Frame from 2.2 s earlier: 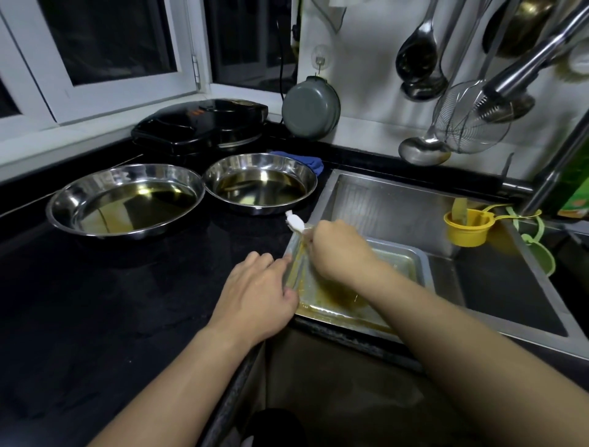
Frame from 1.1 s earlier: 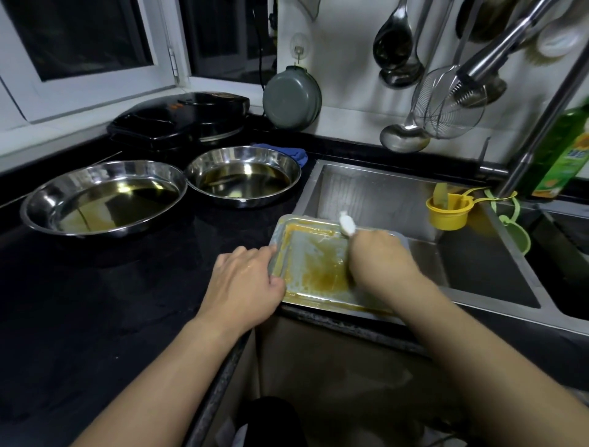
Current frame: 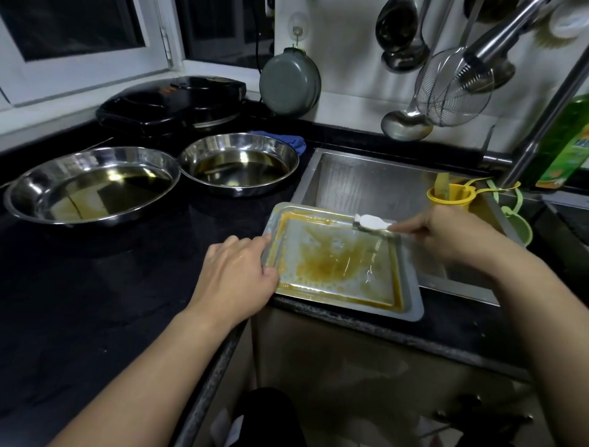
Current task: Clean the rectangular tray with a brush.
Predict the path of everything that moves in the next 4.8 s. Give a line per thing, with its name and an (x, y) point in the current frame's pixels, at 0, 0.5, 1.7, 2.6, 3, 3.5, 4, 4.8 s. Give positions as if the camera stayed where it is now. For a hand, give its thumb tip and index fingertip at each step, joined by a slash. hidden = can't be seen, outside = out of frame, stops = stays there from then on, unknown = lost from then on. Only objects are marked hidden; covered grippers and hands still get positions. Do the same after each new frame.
small white brush: (389, 227) (341, 218) (319, 216) (312, 274) (323, 246) (336, 223) (348, 219) (309, 277)
left hand: (266, 263)/(267, 228) (265, 260)/(265, 223) (263, 257)/(266, 221) (254, 248)/(268, 221) (261, 247)/(269, 221) stops
right hand: (418, 232)/(389, 228) (345, 218)/(342, 215) (328, 213)/(329, 215) (327, 269)/(311, 270) (332, 241)/(326, 244) (343, 219)/(339, 223) (356, 217)/(346, 216) (319, 276)/(306, 273)

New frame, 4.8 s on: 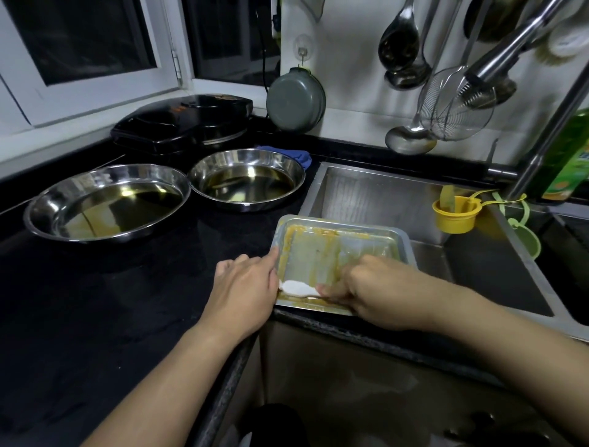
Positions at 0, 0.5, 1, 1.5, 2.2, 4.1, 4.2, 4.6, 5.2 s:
rectangular metal tray: (344, 267) (348, 268) (349, 268) (348, 268) (335, 275) (339, 273) (339, 274) (341, 273) (343, 271)
small white brush: (318, 292) (314, 280) (333, 259) (355, 265) (330, 250) hidden (345, 218) (360, 214) (377, 218)
left hand: (270, 264)/(278, 236) (274, 266)/(279, 236) (275, 264)/(277, 235) (274, 264)/(278, 232) (300, 280)/(301, 284) (306, 285)/(309, 278) stops
right hand: (327, 292)/(314, 288) (323, 277)/(323, 280) (343, 256)/(340, 261) (364, 262)/(357, 263) (359, 261)/(327, 243) unknown

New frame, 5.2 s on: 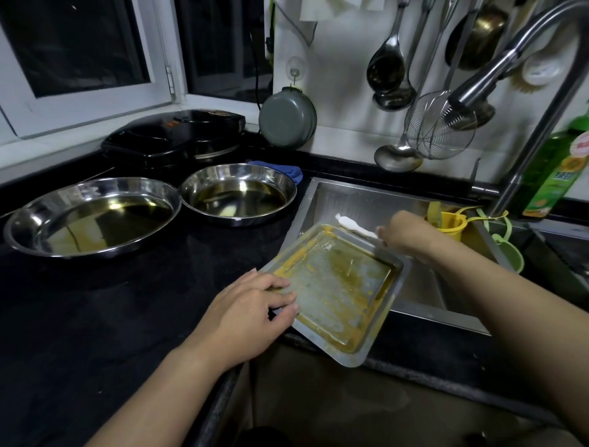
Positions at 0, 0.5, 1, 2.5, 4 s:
small white brush: (367, 233) (373, 239) (425, 265) (431, 271) (396, 289)
right hand: (380, 233)/(386, 245) (388, 232)/(398, 246) (440, 261)/(460, 284) (449, 266)/(465, 292) (413, 285)/(432, 306)

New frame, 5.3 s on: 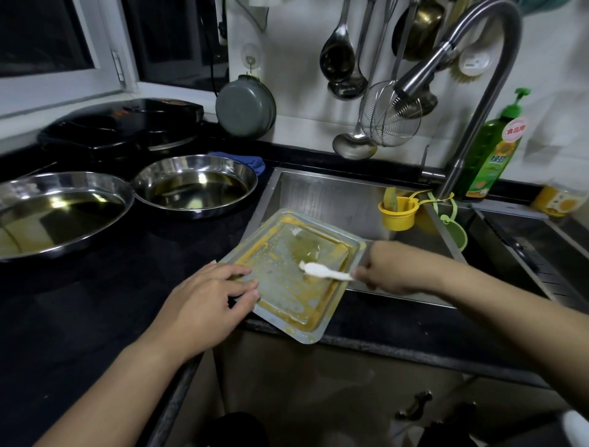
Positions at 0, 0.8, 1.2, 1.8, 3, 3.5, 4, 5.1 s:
small white brush: (336, 275) (352, 263) (359, 261) (326, 277) (333, 241) (325, 242) (297, 250) (268, 263)
right hand: (358, 270)/(375, 285) (368, 259)/(390, 272) (378, 258)/(390, 275) (345, 265)/(363, 281) (344, 245)/(356, 250) (335, 242)/(345, 247) (312, 250)/(326, 259) (283, 258)/(307, 265)

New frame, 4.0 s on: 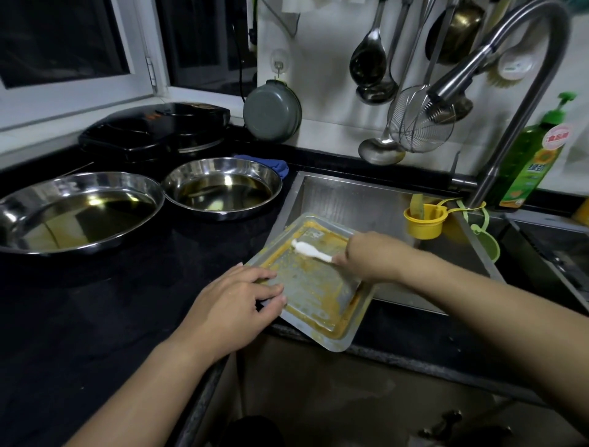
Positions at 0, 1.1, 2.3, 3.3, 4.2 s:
rectangular metal tray: (316, 277) (314, 273) (320, 281) (317, 283) (321, 290)
small white brush: (323, 256) (294, 269) (379, 270) (386, 277) (279, 242)
left hand: (287, 294)/(285, 283) (284, 295)/(287, 282) (315, 341)/(320, 316) (314, 345)/(320, 318) (309, 329)/(313, 333)
right hand: (339, 257)/(353, 267) (309, 264)/(334, 273) (398, 277)/(378, 273) (412, 285)/(404, 286) (304, 238)/(289, 237)

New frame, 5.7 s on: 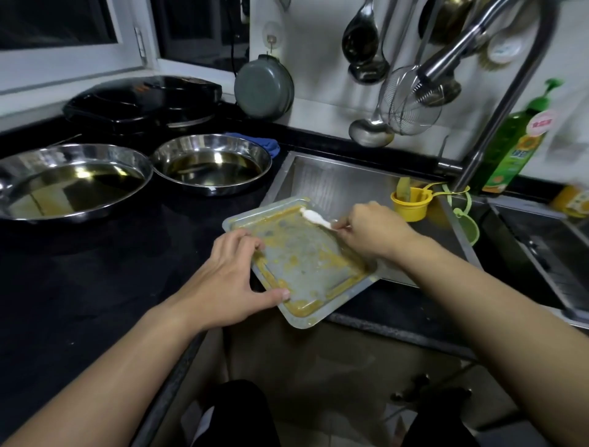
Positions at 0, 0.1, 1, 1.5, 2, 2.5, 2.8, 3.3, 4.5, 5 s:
rectangular metal tray: (302, 258) (303, 259) (307, 259) (307, 256) (308, 257) (307, 257) (311, 256) (310, 261) (286, 247) (287, 241)
small white brush: (328, 225) (337, 232) (393, 264) (345, 278) (278, 220) (301, 210) (322, 205) (395, 224) (375, 223) (307, 253)
left hand: (289, 293)/(267, 248) (290, 294)/(268, 248) (295, 291)/(277, 267) (295, 295)/(277, 248) (295, 296)/(279, 257) (293, 295)/(277, 258) (294, 295)/(277, 257) (282, 296)/(286, 287) (280, 200)/(273, 193) (261, 279)/(233, 224)
right hand: (335, 230)/(324, 229) (351, 235)/(339, 233) (419, 260)/(400, 259) (365, 262)/(345, 265) (291, 222)/(275, 219) (322, 214)/(313, 212) (337, 205)/(333, 205) (412, 235)/(399, 225) (388, 237)/(375, 230) (326, 257)/(304, 245)

